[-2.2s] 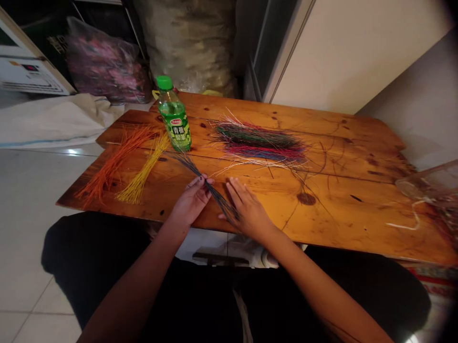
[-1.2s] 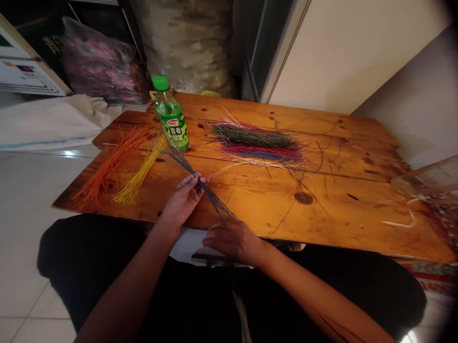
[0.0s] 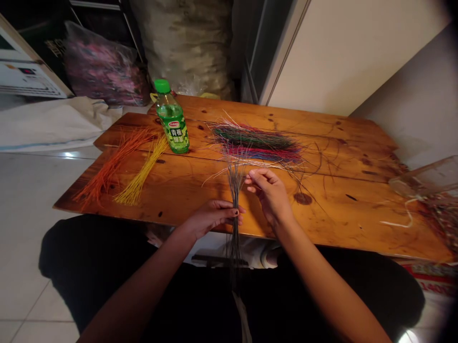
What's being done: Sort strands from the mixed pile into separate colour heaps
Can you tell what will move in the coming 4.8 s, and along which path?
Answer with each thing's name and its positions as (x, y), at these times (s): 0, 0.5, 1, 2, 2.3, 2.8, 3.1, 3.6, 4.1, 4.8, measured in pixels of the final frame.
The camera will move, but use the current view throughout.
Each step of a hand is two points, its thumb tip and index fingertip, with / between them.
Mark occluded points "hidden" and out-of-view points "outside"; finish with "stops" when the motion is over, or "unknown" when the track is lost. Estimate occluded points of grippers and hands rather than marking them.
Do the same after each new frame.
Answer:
bundle of grey strands: (235, 213) (216, 189) (202, 182) (183, 176) (185, 176) (201, 185) (217, 198) (226, 202) (227, 200) (233, 201)
left hand: (240, 213)/(243, 213) (220, 189)/(222, 188) (203, 180)/(205, 178) (181, 174)/(179, 168) (183, 174)/(182, 169) (201, 182)/(203, 181) (220, 194)/(223, 195) (230, 200)/(233, 202) (233, 201)/(234, 202) (238, 207)/(238, 213)
right hand: (251, 173)/(252, 175) (237, 186)/(238, 169) (234, 211)/(228, 197) (220, 233)/(213, 225) (226, 224)/(218, 215) (246, 200)/(243, 190) (248, 192)/(240, 194) (232, 187)/(224, 188) (230, 192)/(230, 181) (230, 198)/(229, 206)

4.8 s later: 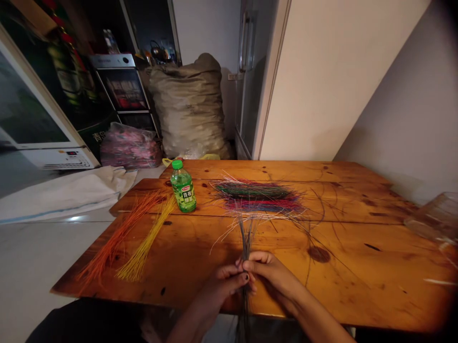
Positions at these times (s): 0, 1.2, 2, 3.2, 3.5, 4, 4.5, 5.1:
bundle of grey strands: (245, 267) (246, 259) (228, 252) (214, 244) stops
left hand: (251, 274)/(254, 282) (247, 261)/(247, 276) (231, 252)/(231, 263) (215, 238)/(220, 249) stops
right hand: (241, 263)/(241, 273) (246, 250)/(241, 254) (241, 252)/(234, 253) (257, 187)/(256, 189) (270, 177)/(267, 176) (256, 192)/(254, 190) unknown

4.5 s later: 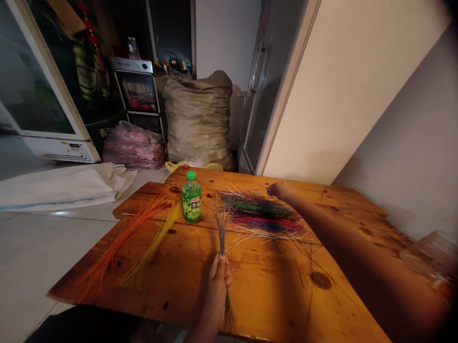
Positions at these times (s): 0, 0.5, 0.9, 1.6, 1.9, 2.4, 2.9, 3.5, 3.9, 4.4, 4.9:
bundle of grey strands: (223, 259) (223, 257) (222, 258) (213, 260) (190, 250) (253, 261) (260, 263) (266, 265) (266, 266) (259, 264) (259, 264)
single curved dark strand: hidden (277, 168) (276, 163) (268, 249) (282, 253) stops
left hand: (227, 254)/(228, 263) (228, 254)/(227, 263) (227, 253)/(226, 263) (219, 254)/(219, 264) (200, 247)/(199, 260) (260, 259)/(257, 276) (265, 261)/(265, 275) (269, 268)/(275, 270) (270, 266)/(274, 270) (264, 261)/(266, 279) (265, 261)/(265, 279)

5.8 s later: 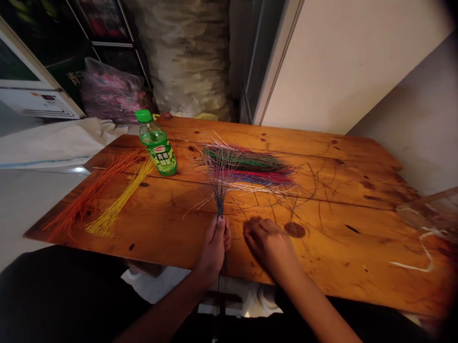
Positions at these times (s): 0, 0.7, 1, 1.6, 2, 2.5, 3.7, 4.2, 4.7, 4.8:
left hand: (225, 216)/(226, 230) (225, 215)/(226, 230) (225, 215)/(226, 230) (226, 215)/(226, 229) (226, 215)/(226, 229) (226, 215)/(227, 229) (226, 215)/(227, 228) (229, 216)/(236, 220) (234, 219)/(235, 226) (233, 218)/(234, 226)
right hand: (249, 232)/(248, 232) (259, 238)/(257, 236) (260, 237)/(257, 236) (264, 235)/(262, 235) (276, 234)/(276, 232) (277, 243)/(272, 239) (260, 249)/(263, 250) (235, 227)/(238, 232) (231, 226)/(234, 228) (233, 227)/(235, 225)

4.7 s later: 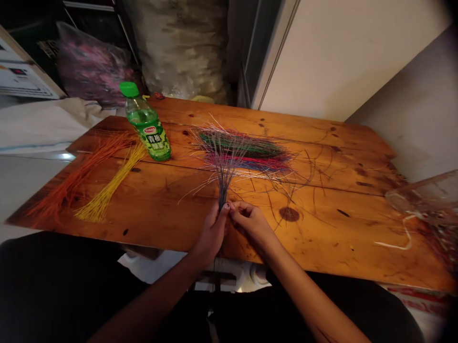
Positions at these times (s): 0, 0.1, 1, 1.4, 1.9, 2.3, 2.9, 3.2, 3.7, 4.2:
bundle of grey strands: (222, 205) (221, 205) (230, 207) (231, 206) (239, 207) (249, 205) (296, 195) (307, 197) (276, 212) (261, 214)
single grey strand: hidden hidden hidden hidden hidden hidden hidden hidden (199, 184) (155, 168)
left hand: (230, 204)/(230, 211) (229, 203)/(230, 211) (237, 209)/(233, 221) (236, 208)/(234, 222) (245, 215)/(235, 230) (249, 219)/(240, 232) (251, 226)/(250, 236) (226, 207)/(229, 217) (210, 195)/(214, 192) (155, 173)/(153, 167)
right hand: (227, 211)/(230, 213) (229, 212)/(231, 210) (236, 203)/(235, 208) (237, 206)/(236, 206) (239, 208)/(232, 210) (245, 207)/(241, 215) (305, 187)/(299, 192) (318, 189)/(314, 194) (277, 205)/(275, 216) (260, 210)/(257, 219)

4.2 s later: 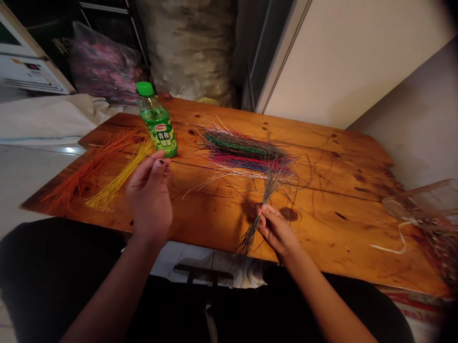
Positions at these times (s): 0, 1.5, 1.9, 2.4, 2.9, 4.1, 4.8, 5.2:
bundle of grey strands: (262, 211) (243, 224) (242, 226) (252, 216) (245, 222) (270, 212) stops
single grey strand: (167, 160) (231, 199) (225, 195) (232, 200) (241, 209) hidden hidden hidden
left hand: (168, 164)/(166, 159) (232, 200)/(221, 199) (224, 194)/(213, 194) (231, 199)/(230, 201) (240, 209)/(237, 214) (224, 199)/(225, 190) (223, 197)/(222, 184) (215, 192)/(219, 183)
right hand: (261, 206)/(258, 215) (238, 224)/(238, 234) (237, 226)/(238, 237) (250, 212)/(248, 222) (243, 220)/(241, 231) (271, 208)/(274, 223) (268, 205)/(268, 216) (268, 205)/(267, 214)

